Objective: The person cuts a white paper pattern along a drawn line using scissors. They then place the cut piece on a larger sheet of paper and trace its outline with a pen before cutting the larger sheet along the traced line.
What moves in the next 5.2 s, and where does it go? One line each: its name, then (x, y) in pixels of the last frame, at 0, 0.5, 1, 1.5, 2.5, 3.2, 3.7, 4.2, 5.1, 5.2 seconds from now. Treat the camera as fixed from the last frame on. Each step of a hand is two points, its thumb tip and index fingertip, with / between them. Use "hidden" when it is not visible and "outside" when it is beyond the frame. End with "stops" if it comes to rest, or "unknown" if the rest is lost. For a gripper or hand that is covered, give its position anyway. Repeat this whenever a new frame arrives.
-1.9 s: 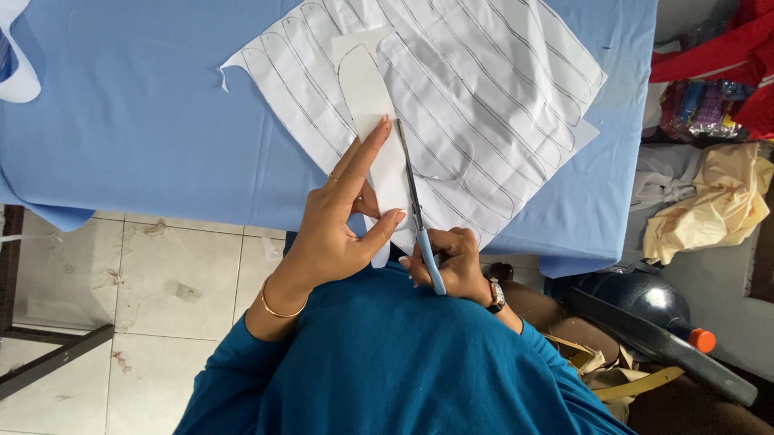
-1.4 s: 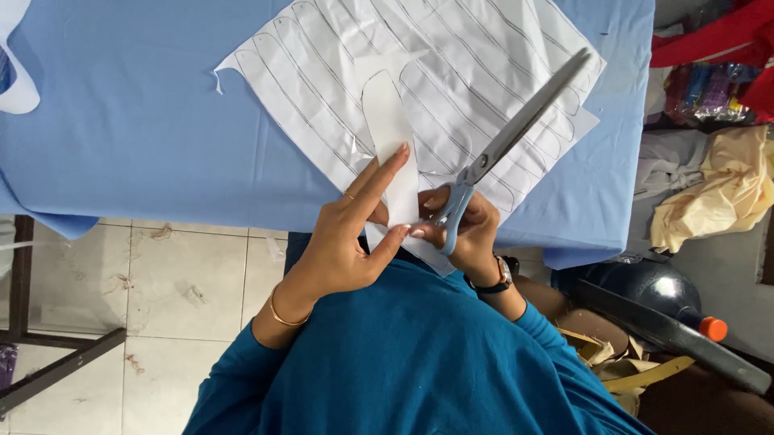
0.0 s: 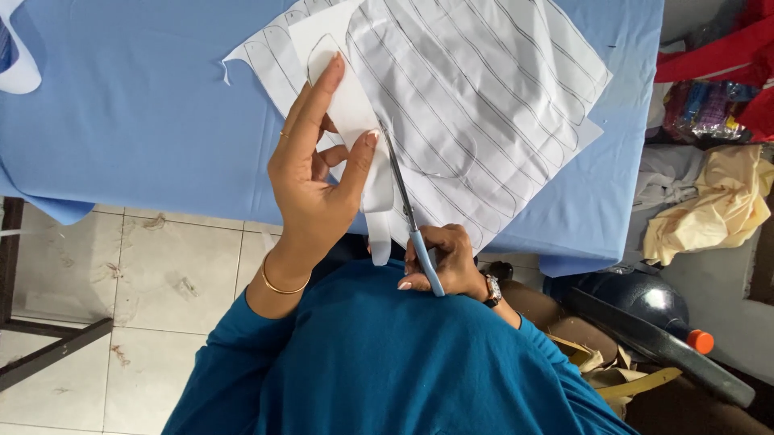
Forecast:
white pattern strip with drawn outline: (363, 133) (360, 131) (361, 130) (362, 127) (360, 128) (363, 131) (362, 130) (362, 131) (382, 165) (382, 165)
left hand: (371, 131)/(335, 72) (371, 133)/(339, 77) (375, 129)/(346, 78) (376, 128)/(336, 74) (369, 132)/(342, 79) (374, 131)/(346, 84) (372, 132)/(341, 85) (373, 135)/(339, 84) (391, 181)/(369, 118) (393, 182)/(370, 118)
right hand: (400, 290)/(411, 264) (400, 286)/(414, 263) (396, 280)/(414, 263) (394, 272)/(416, 261) (401, 276)/(417, 265) (398, 271)/(420, 266) stops

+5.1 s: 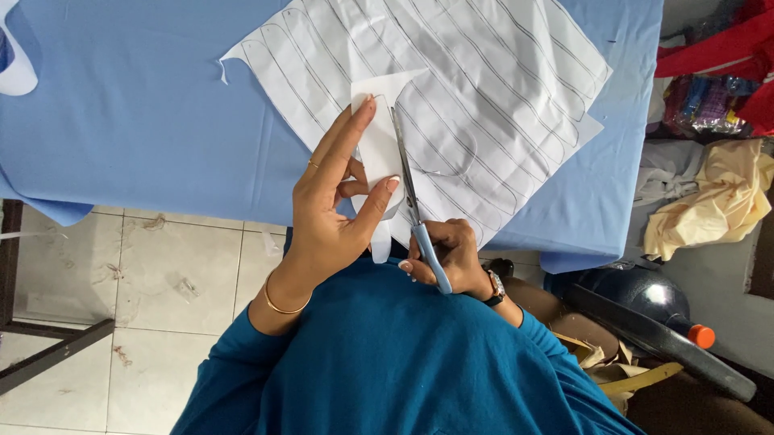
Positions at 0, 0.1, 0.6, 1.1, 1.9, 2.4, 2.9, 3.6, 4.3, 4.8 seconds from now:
blue-handled scissors: (414, 210) (414, 210) (414, 209) (415, 212) (420, 211) (415, 212) (415, 211) (418, 207) (452, 164) (432, 170)
white pattern strip with drawn outline: (382, 163) (382, 163) (384, 162) (381, 165) (386, 176) (385, 176) (382, 176) (373, 182) (366, 204) (355, 197)
left hand: (391, 179)/(368, 116) (393, 179)/(370, 116) (394, 179)/(373, 116) (389, 183)/(370, 121) (392, 195)/(381, 136) (394, 195)/(379, 136) (388, 195)/(376, 136) (378, 195)/(382, 145) (370, 244)/(391, 260) (358, 234)/(378, 249)
right hand: (399, 264)/(415, 260) (400, 264)/(415, 261) (396, 261)/(416, 261) (399, 264)/(421, 263) (404, 266)/(420, 261) (398, 263)/(417, 264) (397, 259)/(418, 264) (402, 259)/(425, 265) (412, 234)/(430, 221) (398, 241)/(416, 225)

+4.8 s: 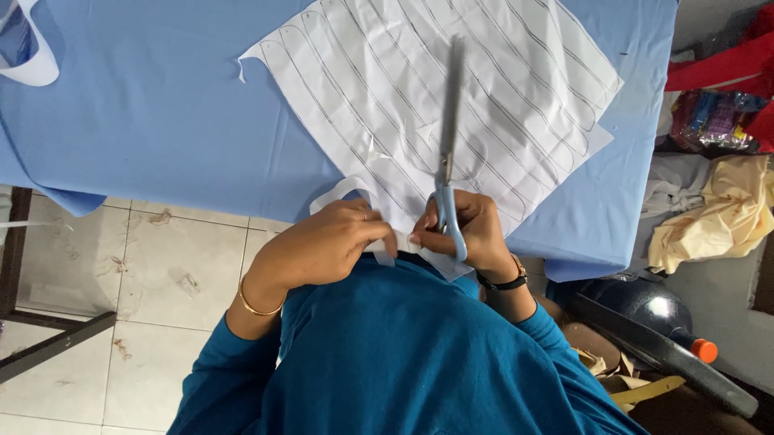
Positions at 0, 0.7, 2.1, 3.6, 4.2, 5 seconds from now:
blue-handled scissors: (445, 173) (489, 88) (414, 195) (419, 201) (419, 204) (420, 210)
white pattern strip with drawn outline: (369, 197) (349, 155) (341, 118) (339, 124) (337, 123) (330, 126)
left hand: (370, 233)/(390, 250) (373, 157)/(399, 142) (370, 119)/(374, 73) (374, 130)/(377, 77) (372, 133)/(377, 82) (363, 138)/(375, 178)
right hand: (410, 242)/(428, 227) (414, 174)/(439, 162) (404, 272)/(410, 250) (403, 257)/(422, 260) (407, 260)/(423, 263) (410, 263)/(431, 266)

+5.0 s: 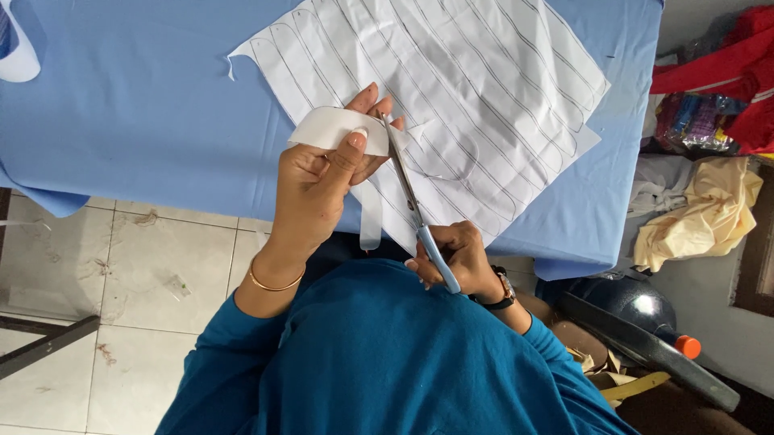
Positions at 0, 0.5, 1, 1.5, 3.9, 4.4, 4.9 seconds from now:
blue-handled scissors: (415, 211) (417, 215) (417, 216) (417, 219) (503, 104) (494, 107) (517, 121)
white pattern strip with drawn outline: (327, 127) (321, 130) (317, 131) (314, 134) outside outside outside
long white paper strip: (21, 62) (21, 62) (21, 62) (21, 62) (21, 62) (21, 62) outside
left hand: (360, 139)/(371, 179) (354, 145)/(376, 130) (355, 153)/(372, 119) (349, 160)/(370, 136) outside outside outside
right hand: (405, 264)/(426, 267) (411, 268)/(434, 270) (413, 265)/(441, 268) (416, 268)/(445, 269) (520, 152)/(530, 153) (504, 152)/(520, 145) (510, 173)/(535, 152)

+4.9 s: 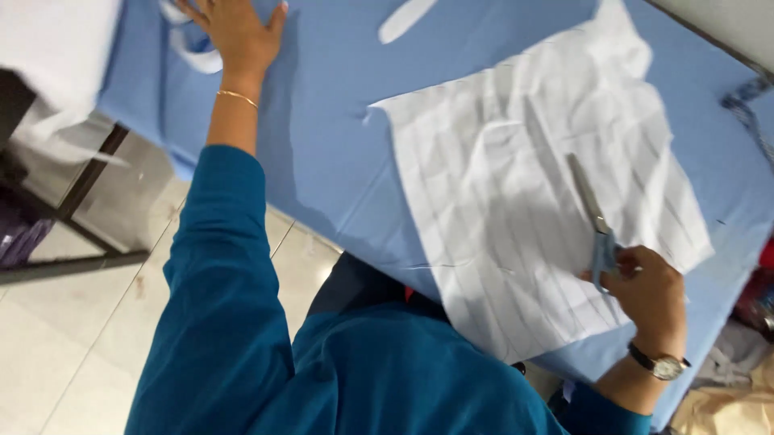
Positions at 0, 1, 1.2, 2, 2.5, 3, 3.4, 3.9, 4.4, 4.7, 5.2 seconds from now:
blue-handled scissors: (600, 225) (599, 209) (621, 224) stops
long white paper strip: (193, 51) (489, 186) (499, 196) (496, 212) (520, 217) (504, 211) (548, 205) (548, 205) (545, 204) (527, 212) (527, 202)
long white paper strip: hidden (449, 152) (460, 165) (502, 231) (530, 231) (528, 212) (536, 212) (547, 213) (559, 213) (526, 246) (536, 232)
blue striped pen: hidden (236, 88) (236, 88) (236, 88) (236, 88) (230, 70) (237, 81) (542, 250) (595, 252) (571, 221) (605, 204)
blue pen cap: hidden (228, 102) (228, 102) (228, 102) (228, 102) (222, 96) (229, 120) (502, 273) (562, 283) (542, 244) (574, 214)
left hand: (283, 3)/outside (458, 222)/(463, 197) (462, 264)/(463, 205) (451, 296)/(457, 246) (243, 130)/(222, 110) (216, 105)/(216, 107) (224, 135)/(229, 140) (493, 283)/(493, 290) (494, 286)/(502, 242) (495, 307)/(502, 273) (458, 252)/(450, 239)
right hand: (586, 276)/(616, 263) (603, 259)/(619, 237) (555, 234)/(559, 218) (526, 199)/(538, 167) (539, 185)/(540, 173) (547, 174)/(552, 158) (598, 183)/(626, 168) (513, 258)/(517, 245) (565, 250)/(581, 250) (532, 226)/(564, 218) (571, 204)/(598, 199)

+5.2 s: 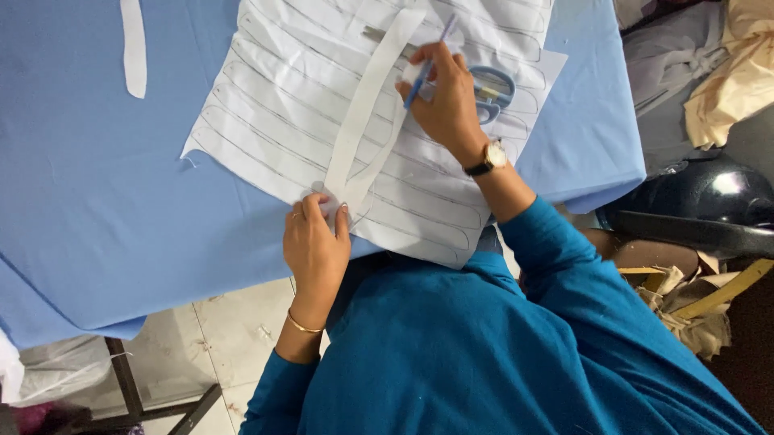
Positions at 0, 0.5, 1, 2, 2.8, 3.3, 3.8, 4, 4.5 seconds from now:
long white paper strip: (356, 121) (353, 124) (347, 183) (324, 120) (359, 160) stops
long white paper strip: (389, 139) (375, 140) (376, 165) hidden (368, 147) (368, 147) (368, 147) (368, 147) (371, 165)
blue striped pen: (429, 63) (400, 48) (326, 89) (339, 120) (376, 143) (398, 112) (422, 80) (421, 99) (444, 58)
blue pen cap: (412, 94) (387, 79) (347, 112) (350, 176) (378, 198) (424, 294) (284, 170) (278, 95) (257, 126)
left hand: (343, 208)/(326, 203) (347, 205)/(322, 197) (386, 278)/(397, 259) (359, 194)/(358, 188) (389, 211)/(381, 220) (425, 301)/(422, 326) (304, 143)/(288, 186) (299, 65)/(295, 113) (276, 120)/(274, 129)
right hand: (402, 88)/(415, 66) (373, 70)/(390, 51) (339, 137)/(321, 102) (328, 153)/(321, 140) (346, 178)/(367, 166) (475, 39)/(437, 56) (416, 95)/(388, 96) (417, 111)/(387, 105) (444, 62)/(429, 95)

